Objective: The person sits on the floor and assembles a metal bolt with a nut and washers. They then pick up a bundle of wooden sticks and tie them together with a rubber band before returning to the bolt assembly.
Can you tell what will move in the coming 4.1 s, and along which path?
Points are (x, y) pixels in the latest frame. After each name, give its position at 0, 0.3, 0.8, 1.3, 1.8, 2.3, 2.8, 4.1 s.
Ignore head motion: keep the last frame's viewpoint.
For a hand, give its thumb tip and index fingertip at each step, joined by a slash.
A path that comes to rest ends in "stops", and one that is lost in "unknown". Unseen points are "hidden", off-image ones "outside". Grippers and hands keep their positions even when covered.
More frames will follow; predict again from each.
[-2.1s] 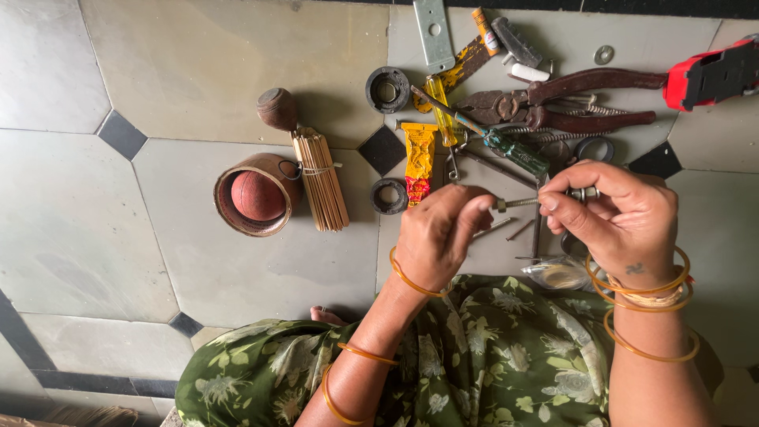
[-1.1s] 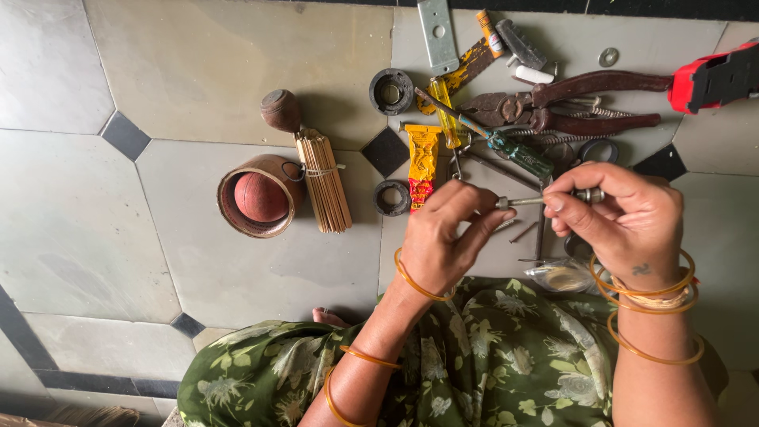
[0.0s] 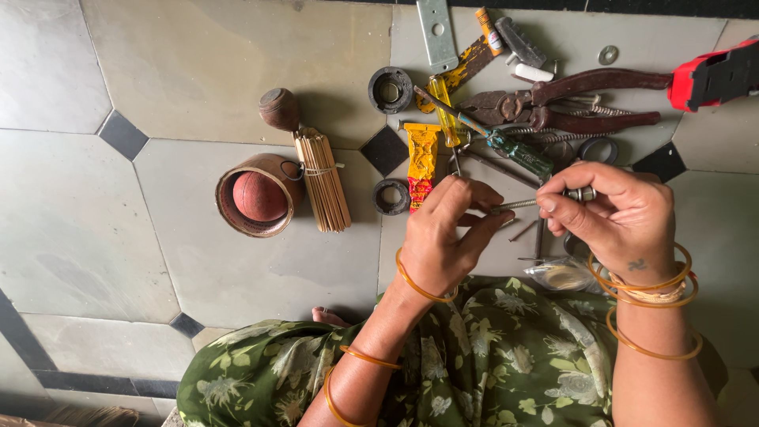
long threaded metal bolt: (541, 200) (546, 197) (535, 193) (538, 193) (546, 200) (543, 198) (541, 200) (506, 197)
left hand: (515, 216)/(495, 189) (515, 217)/(499, 191) (499, 205)/(495, 195) (503, 207)/(498, 194) (476, 193)/(473, 213) (508, 214)/(488, 190) (512, 221)/(491, 196) (484, 208)/(489, 185)
right hand: (551, 196)/(552, 189) (552, 194)/(554, 186) (563, 201)/(565, 176) (555, 214)/(553, 183) (571, 201)/(572, 188) (568, 197)/(567, 190) (567, 200)/(565, 191) (521, 214)/(519, 200)

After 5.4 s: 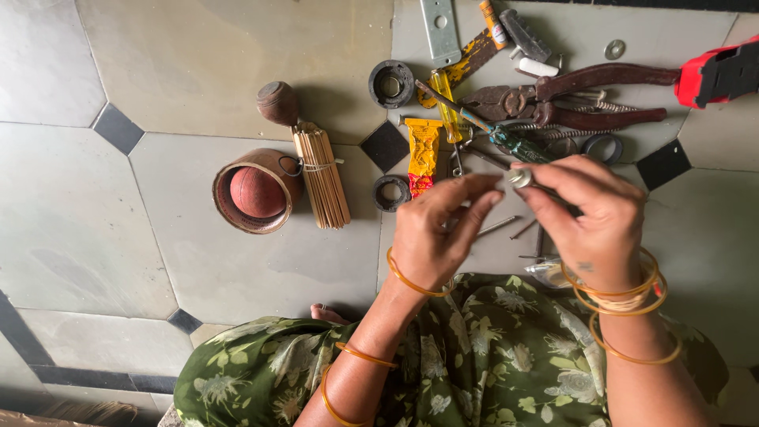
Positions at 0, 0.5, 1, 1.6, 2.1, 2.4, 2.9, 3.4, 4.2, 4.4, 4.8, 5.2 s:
stack of metal washers: (521, 178) (507, 197) (503, 194) (506, 198) (503, 195) (502, 195) (498, 193) (499, 193) (495, 193) stops
left hand: (497, 200)/(497, 181) (494, 202)/(498, 187) (492, 202)/(494, 186) (500, 209)/(503, 186) (499, 207)/(498, 188) (497, 205)/(497, 186) (493, 203)/(495, 186) (493, 206)/(495, 188) (488, 203)/(493, 183) (483, 198)/(489, 177) stops
right hand: (528, 187)/(531, 167) (520, 201)/(522, 189) (517, 203)/(514, 192) (522, 210)/(528, 203) (521, 205)/(519, 193) (522, 204)/(517, 187) (523, 192)/(520, 186) (520, 193)/(513, 182) (521, 198)/(512, 186) (523, 205)/(536, 177) (529, 196)/(529, 180) (520, 204)/(520, 192)

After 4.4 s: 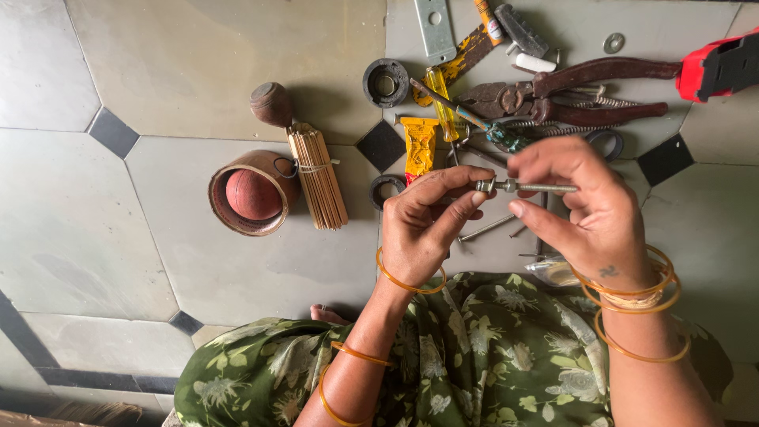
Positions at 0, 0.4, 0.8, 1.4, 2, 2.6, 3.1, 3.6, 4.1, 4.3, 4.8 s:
long threaded metal bolt: (530, 187) (532, 185) (535, 190) (533, 189) (499, 167) (495, 165) stops
small metal nut: (511, 186) (512, 183) (514, 185) (516, 187) (491, 167) (490, 167) (496, 166) (499, 169) stops
stack of metal washers: (486, 186) (489, 185) (492, 185) (491, 185) (463, 169) stops
left hand: (479, 196)/(485, 174) (479, 195)/(486, 173) (480, 194)/(485, 172) (485, 196)/(489, 176) (464, 180)/(461, 163) (462, 180)/(455, 160) (463, 180)/(454, 160) (461, 179)/(454, 163) stops
right hand: (520, 202)/(532, 174) (526, 193)/(526, 177) (517, 201)/(517, 189) (539, 186)/(527, 168) (546, 188)/(521, 183) (538, 200)/(513, 192) (546, 189)/(522, 179) (553, 187)/(527, 168) (544, 192)/(520, 185) (555, 180)/(529, 161) (561, 183)/(535, 192)

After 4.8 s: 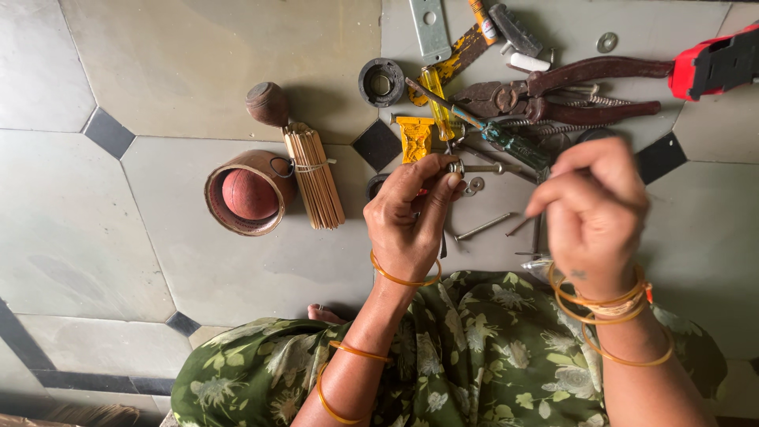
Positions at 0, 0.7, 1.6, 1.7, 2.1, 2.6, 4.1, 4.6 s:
long threaded metal bolt: (492, 168) (494, 166) (498, 171) (499, 171) (501, 175) (495, 188) (493, 193) (491, 194)
small metal nut: (499, 168) (500, 165) (523, 172) (524, 171) (518, 178) (510, 187) hidden hidden
left hand: (453, 176)/(450, 161) (453, 176)/(446, 159) (453, 180)/(457, 161) (454, 180)/(457, 163) (461, 183)/(464, 162) (472, 188)/(478, 181) (477, 191)/(472, 190) (486, 198)/(470, 188)
right hand: (559, 180)/(533, 189) (559, 182)/(533, 168) (536, 171)/(519, 164) (520, 179)/(515, 165) (528, 178)/(520, 169) (552, 194)/(553, 186) (520, 194)/(507, 180) (513, 197)/(507, 186)

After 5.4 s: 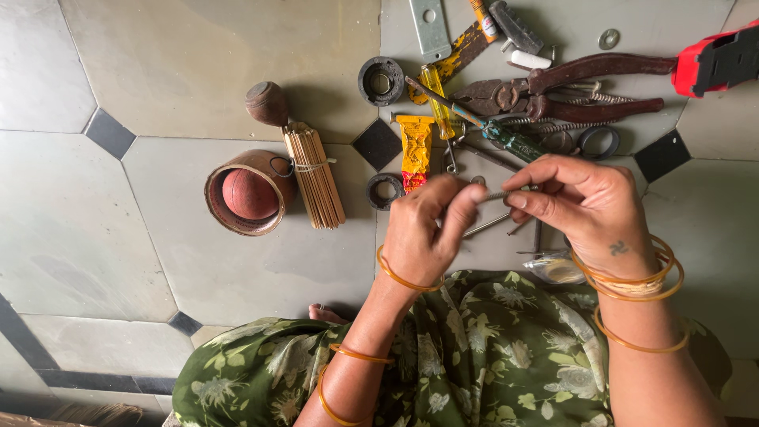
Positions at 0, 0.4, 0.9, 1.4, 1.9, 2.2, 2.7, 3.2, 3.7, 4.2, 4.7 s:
small silver hex nut: hidden hidden hidden hidden hidden hidden hidden (517, 183) (522, 187) (524, 187) (492, 213)
left hand: (489, 203)/(473, 184) (491, 204)/(474, 184) (498, 208)/(478, 186) (493, 198)/(481, 188) (493, 206)/(478, 185) (482, 189)/(477, 187) (475, 187)/(470, 191) (475, 186)/(462, 194) (476, 186)/(467, 194) (478, 185)/(466, 193) (471, 180)/(457, 194)
right hand: (519, 198)/(513, 186) (518, 197)/(513, 185) (518, 195)/(512, 183) (519, 192)/(513, 180) (524, 188)/(520, 173) (518, 189)/(514, 177) (523, 196)/(511, 189) (534, 196)/(532, 181) (536, 194)/(528, 166) (534, 181)/(522, 171) (525, 177)/(509, 159)

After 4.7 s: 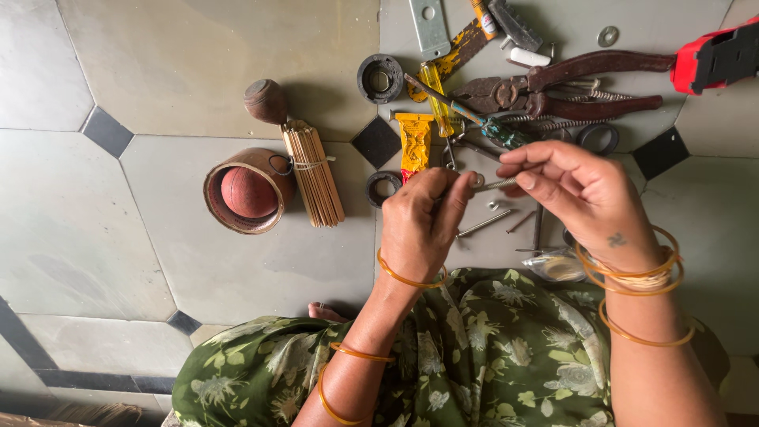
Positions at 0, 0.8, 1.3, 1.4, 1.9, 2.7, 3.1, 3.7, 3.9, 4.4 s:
long threaded metal bolt: (489, 186) (524, 185) (525, 190) (530, 193) (493, 154) (519, 192) (526, 195) (524, 188) (523, 190) (530, 193)
left hand: (470, 178)/(456, 193) (481, 197)/(478, 180) (481, 194)/(479, 183) (489, 198)/(486, 183) (439, 173)/(434, 160) (486, 203)/(490, 185) (480, 191)/(474, 189) (484, 204)/(484, 183) (482, 202)/(482, 180) (479, 205)/(481, 187)
right hand: (524, 175)/(509, 157) (515, 199)/(507, 171) (519, 191)/(516, 165) (507, 199)/(503, 172) (548, 166)/(545, 153) (504, 200)/(496, 203) (499, 200)/(503, 184) (500, 192)/(495, 189) (499, 202)/(500, 186) (510, 194)/(510, 181)

